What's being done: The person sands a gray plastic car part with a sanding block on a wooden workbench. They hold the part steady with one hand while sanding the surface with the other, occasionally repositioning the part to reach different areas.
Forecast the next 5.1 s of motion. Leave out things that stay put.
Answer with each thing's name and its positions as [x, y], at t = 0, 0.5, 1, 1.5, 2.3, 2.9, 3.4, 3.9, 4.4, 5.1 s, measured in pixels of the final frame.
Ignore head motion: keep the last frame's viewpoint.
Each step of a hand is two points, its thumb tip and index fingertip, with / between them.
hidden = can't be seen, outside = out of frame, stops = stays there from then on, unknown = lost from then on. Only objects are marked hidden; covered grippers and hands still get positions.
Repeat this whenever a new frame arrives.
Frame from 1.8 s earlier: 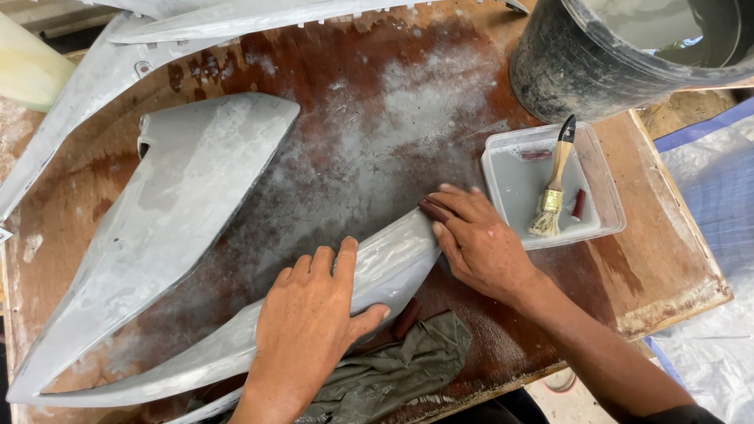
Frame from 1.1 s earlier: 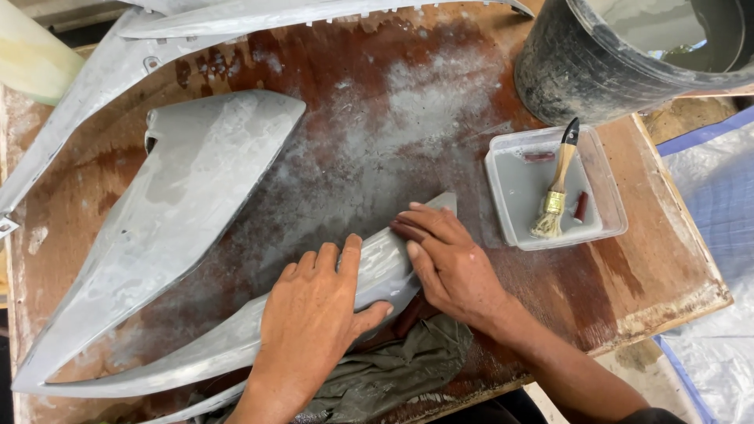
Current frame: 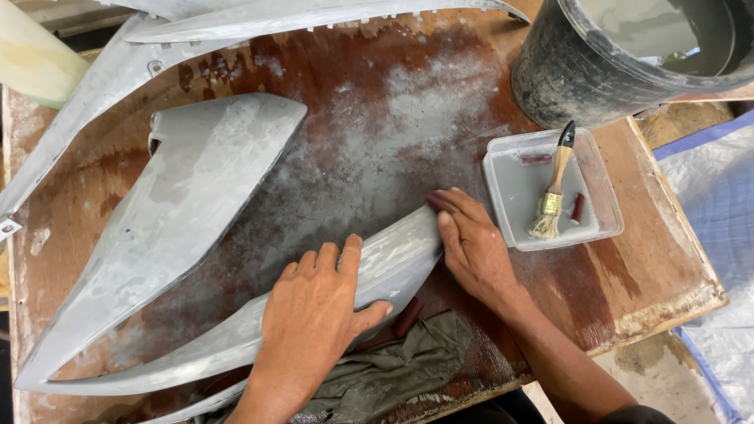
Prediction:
small maroon sanding block: [442, 204] [429, 240] [438, 241] [460, 225] [437, 238] [419, 252] [429, 248] [423, 245] [444, 226] [462, 199]
right hand: [441, 219]/[430, 203] [431, 258]/[417, 232] [440, 258]/[428, 235] [459, 241]/[450, 219] [441, 256]/[423, 235] [423, 268]/[405, 252] [431, 265]/[414, 244] [426, 263]/[410, 238] [443, 245]/[433, 240] [457, 217]/[455, 227]

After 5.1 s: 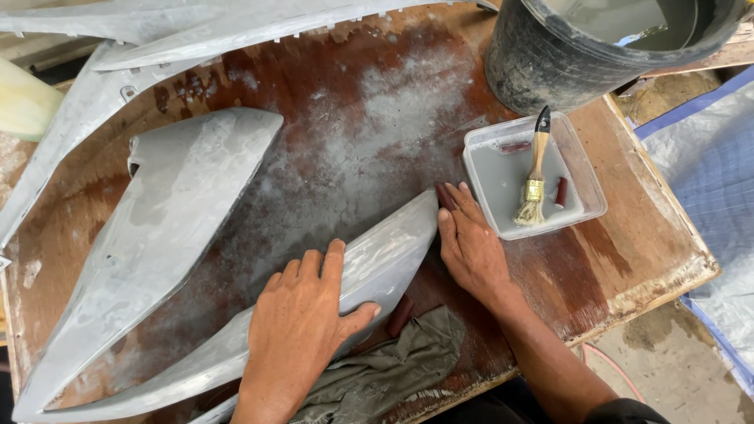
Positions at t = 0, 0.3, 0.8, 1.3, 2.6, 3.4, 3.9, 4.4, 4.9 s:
gray V-shaped plastic body panel: [239, 344] [239, 344] [238, 345] [253, 330] [265, 323] [263, 330] stops
small maroon sanding block: [445, 198] [450, 224] [449, 210] [445, 221] [423, 267] [411, 292] [410, 297] [428, 255] [431, 251]
left hand: [373, 309]/[328, 247] [374, 308]/[329, 246] [374, 306]/[333, 243] [396, 292]/[359, 228] [399, 260]/[362, 221] [397, 260]/[360, 225] stops
right hand: [441, 216]/[442, 225] [445, 244]/[452, 265] [444, 227]/[447, 244] [444, 243]/[437, 219] [402, 309]/[421, 255] [387, 341]/[412, 281] [387, 344]/[405, 290] [403, 293]/[428, 242] [413, 289]/[430, 236]

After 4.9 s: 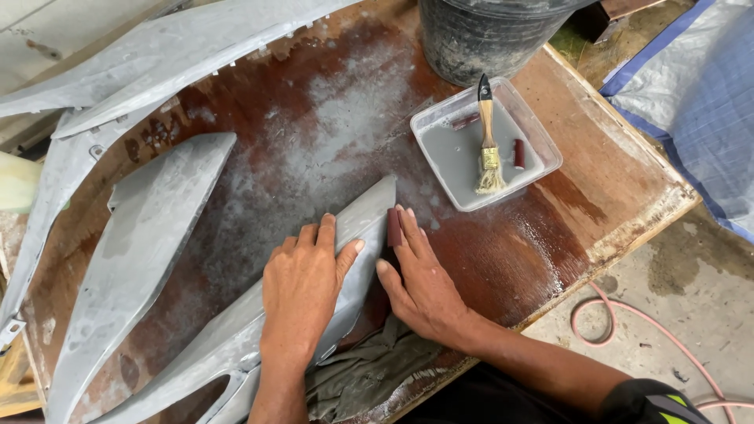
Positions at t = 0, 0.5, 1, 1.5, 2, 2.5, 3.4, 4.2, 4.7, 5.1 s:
gray V-shaped plastic body panel: [242, 326] [241, 328] [242, 330] [239, 332] [240, 331] [241, 330] [244, 328] [211, 356] stops
small maroon sanding block: [394, 227] [400, 194] [398, 202] [378, 227] [387, 216] [395, 204] [379, 222] [388, 212] [339, 232] [382, 196]
left hand: [361, 244]/[327, 221] [359, 243]/[325, 220] [359, 244]/[325, 221] [355, 244]/[319, 222] [359, 244]/[319, 220] [361, 251]/[320, 219] [363, 256]/[321, 219] [331, 283]/[279, 256] [335, 291]/[280, 261] [335, 288]/[279, 259]
right hand: [382, 266]/[391, 215] [403, 217]/[395, 192] [403, 229]/[391, 196] [386, 256]/[371, 217] [391, 239]/[384, 220] [398, 226]/[392, 204] [385, 242]/[373, 222] [393, 230]/[381, 211] [346, 249]/[332, 230] [383, 214]/[379, 200]

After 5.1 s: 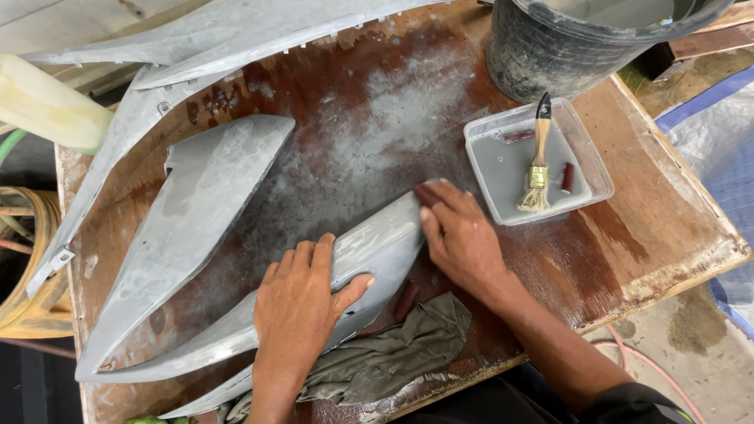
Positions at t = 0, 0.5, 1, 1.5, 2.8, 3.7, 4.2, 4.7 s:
gray V-shaped plastic body panel: [246, 320] [246, 319] [248, 318] [246, 319] [246, 319] [245, 319] [246, 317] [259, 311]
small maroon sanding block: [428, 197] [424, 224] [424, 222] [409, 226] [432, 204] [437, 217] [452, 200] [441, 208]
left hand: [372, 277]/[322, 240] [371, 273]/[321, 238] [371, 273]/[320, 238] [369, 273]/[317, 239] [367, 274]/[319, 239] [370, 274]/[319, 237] [371, 274]/[320, 237] [379, 272]/[350, 224]
right hand: [427, 214]/[424, 200] [423, 242]/[412, 220] [424, 241]/[418, 224] [413, 244]/[406, 241] [431, 220]/[427, 208] [439, 232]/[429, 211] [451, 218]/[458, 231] [441, 226]/[436, 209]

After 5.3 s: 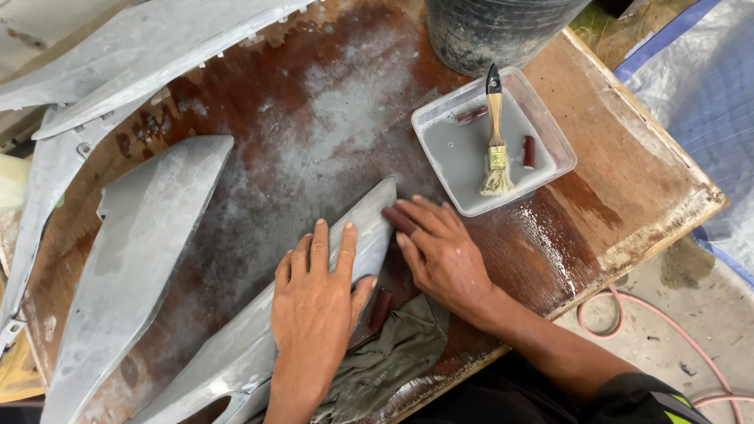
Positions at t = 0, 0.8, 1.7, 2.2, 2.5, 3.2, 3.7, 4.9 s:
small maroon sanding block: [399, 220] [400, 219] [403, 214] [385, 242] [395, 217] [396, 208] [397, 207] [396, 213]
right hand: [401, 239]/[393, 215] [402, 239]/[400, 221] [405, 232]/[398, 209] [389, 262]/[377, 234] [396, 236]/[389, 215] [396, 226]/[389, 202] [396, 225]/[389, 203] [399, 234]/[393, 215]

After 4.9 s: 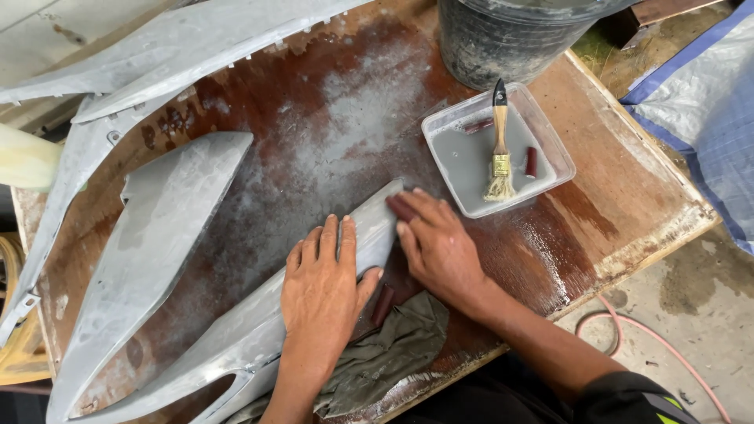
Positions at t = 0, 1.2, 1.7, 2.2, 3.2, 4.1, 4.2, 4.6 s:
gray V-shaped plastic body panel: [245, 330] [208, 359] [211, 352] [207, 353] [208, 354] [223, 339] stops
small maroon sanding block: [401, 208] [396, 227] [355, 251] [328, 261] [393, 209] [399, 211] [397, 214] [474, 152]
left hand: [376, 272]/[344, 221] [320, 307]/[264, 274] [320, 303]/[266, 273] [315, 304]/[262, 273] [316, 303]/[261, 273] [354, 290]/[318, 245] [365, 281]/[331, 237] [449, 243]/[427, 190]
right hand: [403, 228]/[398, 210] [397, 242]/[396, 236] [356, 267]/[352, 256] [331, 281]/[321, 263] [394, 228]/[390, 210] [402, 232]/[403, 228] [400, 235]/[399, 224] [475, 169]/[483, 175]

